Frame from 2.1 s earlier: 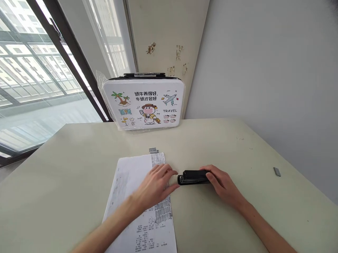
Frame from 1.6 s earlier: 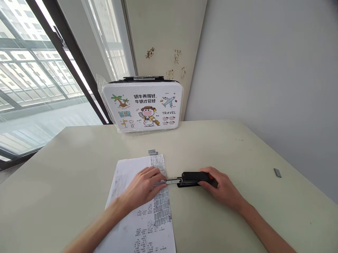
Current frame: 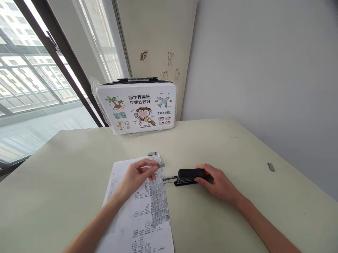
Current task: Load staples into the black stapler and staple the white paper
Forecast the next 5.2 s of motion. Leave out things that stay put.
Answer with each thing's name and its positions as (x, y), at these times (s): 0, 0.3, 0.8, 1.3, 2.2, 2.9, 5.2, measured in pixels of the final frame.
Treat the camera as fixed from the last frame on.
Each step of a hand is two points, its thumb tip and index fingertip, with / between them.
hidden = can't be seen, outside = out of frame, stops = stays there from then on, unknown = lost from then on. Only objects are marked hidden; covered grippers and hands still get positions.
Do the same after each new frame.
black stapler: (193, 176) (193, 177) (194, 177) (193, 176) (194, 176) (194, 176) (195, 197)
white printed paper: (137, 207) (137, 207) (137, 207) (137, 207) (137, 207) (137, 207) (139, 215)
strip of staples: (161, 166) (167, 174) (165, 171) (170, 179) (171, 179) (169, 180) hidden
left hand: (157, 164)/(157, 164) (163, 176)/(166, 175) (161, 175)/(160, 176) (164, 182)/(166, 185) (165, 181)/(168, 184) (162, 181)/(165, 181) outside/(161, 249)
right hand: (196, 177)/(195, 173) (196, 177)/(195, 174) (197, 177)/(195, 174) (196, 176)/(195, 174) (196, 176)/(195, 173) (196, 177)/(194, 173) (198, 200)/(194, 193)

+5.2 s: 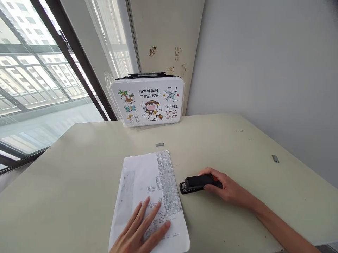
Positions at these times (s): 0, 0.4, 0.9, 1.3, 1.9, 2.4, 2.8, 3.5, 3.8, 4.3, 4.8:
black stapler: (201, 183) (210, 187) (206, 192) (201, 195) (199, 196) (198, 197) (198, 198) (200, 196) (200, 195) (198, 197) (212, 189)
white printed paper: (148, 197) (164, 187) (163, 185) stops
left hand: (151, 242)/(171, 223) (148, 231)/(186, 212) (153, 227)/(185, 204) (157, 228)/(184, 204) (158, 227)/(185, 205) (158, 228)/(185, 206) (158, 227)/(186, 206) (158, 227)/(185, 206) (157, 228)/(185, 205) (157, 227)/(185, 206) (160, 226)/(185, 205)
right hand: (205, 185)/(200, 180) (212, 189)/(206, 185) (196, 166)/(190, 164) (186, 174)/(184, 166) unknown

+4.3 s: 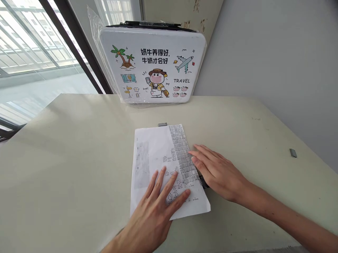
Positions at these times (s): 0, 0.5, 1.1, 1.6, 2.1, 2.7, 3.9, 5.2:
black stapler: (205, 183) (222, 177) (206, 183) (222, 179) (223, 179) (218, 180) (225, 181) (230, 171)
right hand: (193, 158)/(189, 153) (191, 162)/(186, 149) (192, 158)/(188, 148) (191, 162)/(185, 149) (189, 163)/(184, 149) (216, 186)/(205, 176) (222, 184)/(217, 176) (229, 173)/(229, 164)

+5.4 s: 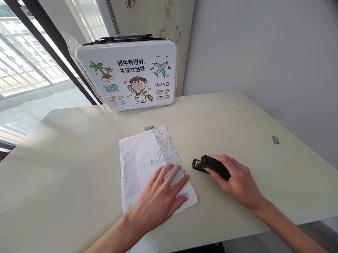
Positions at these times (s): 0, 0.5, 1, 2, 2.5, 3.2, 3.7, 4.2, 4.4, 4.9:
black stapler: (212, 167) (233, 164) (280, 169) (170, 146) (170, 146) (168, 146) (164, 153) (160, 156) (161, 154) (164, 144)
white printed paper: (152, 168) (155, 178) (214, 160) (234, 145) stops
strip of staples: hidden hidden hidden hidden hidden (143, 144) (132, 148) (134, 154) (132, 154) hidden
left hand: (187, 199)/(190, 179) (139, 200)/(148, 176) (202, 177)/(205, 156) (137, 141)/(143, 145) (133, 140)/(139, 144) (122, 139)/(130, 140) (123, 138)/(135, 139) (132, 144)/(144, 142) (132, 143)/(143, 143) (142, 155)/(144, 139)
right hand: (210, 169)/(209, 160) (233, 168)/(232, 158) (278, 172)/(277, 159) (166, 149)/(164, 142) (181, 130)/(175, 133) (172, 140)/(169, 142) (165, 156)/(158, 149) (161, 161)/(146, 163) (165, 159)/(148, 160) (173, 148)/(158, 143)

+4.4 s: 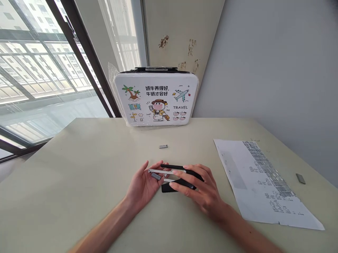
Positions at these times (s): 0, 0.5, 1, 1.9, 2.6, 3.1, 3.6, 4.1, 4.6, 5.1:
black stapler: (181, 179) (185, 168) (183, 167) (169, 149) stops
strip of staples: (156, 176) hidden hidden (157, 185) (312, 187) (314, 191) (316, 195) stops
left hand: (152, 161)/(162, 163) (163, 177)/(165, 160) (157, 171)/(160, 170) (149, 166)/(166, 165) (160, 168)/(168, 170) (164, 174)/(164, 175) (160, 186)/(146, 187) (157, 178)/(144, 180) (155, 175)/(143, 180) (155, 174)/(143, 180)
right hand: (186, 185)/(170, 185) (194, 174)/(182, 168) (188, 171)/(180, 161) (159, 187)/(158, 186) (316, 191)/(316, 192) (275, 181)/(269, 178) (184, 192)/(183, 198) (188, 192)/(185, 198) stops

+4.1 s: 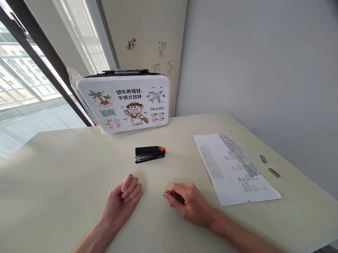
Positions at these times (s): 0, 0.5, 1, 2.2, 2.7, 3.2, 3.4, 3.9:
black stapler: (150, 154) (150, 154) (150, 154) (150, 154) (150, 154) (150, 154) (149, 154) (181, 149)
white printed paper: (230, 166) (230, 166) (230, 166) (230, 166) (231, 168) (186, 219) (187, 219) (150, 218)
left hand: (135, 188)/(121, 193) (133, 185)/(120, 193) (133, 184)/(120, 193) (133, 175)/(126, 188) (136, 177)/(129, 189) (169, 225)/(178, 204) (167, 231)/(177, 203) (149, 202)/(153, 186)
right hand: (167, 196)/(167, 202) (168, 196)/(167, 203) (168, 196)/(167, 203) (191, 164)/(193, 154) (198, 160)/(205, 152) (165, 173)/(162, 154) (153, 158)/(150, 147) (183, 152)/(183, 146)

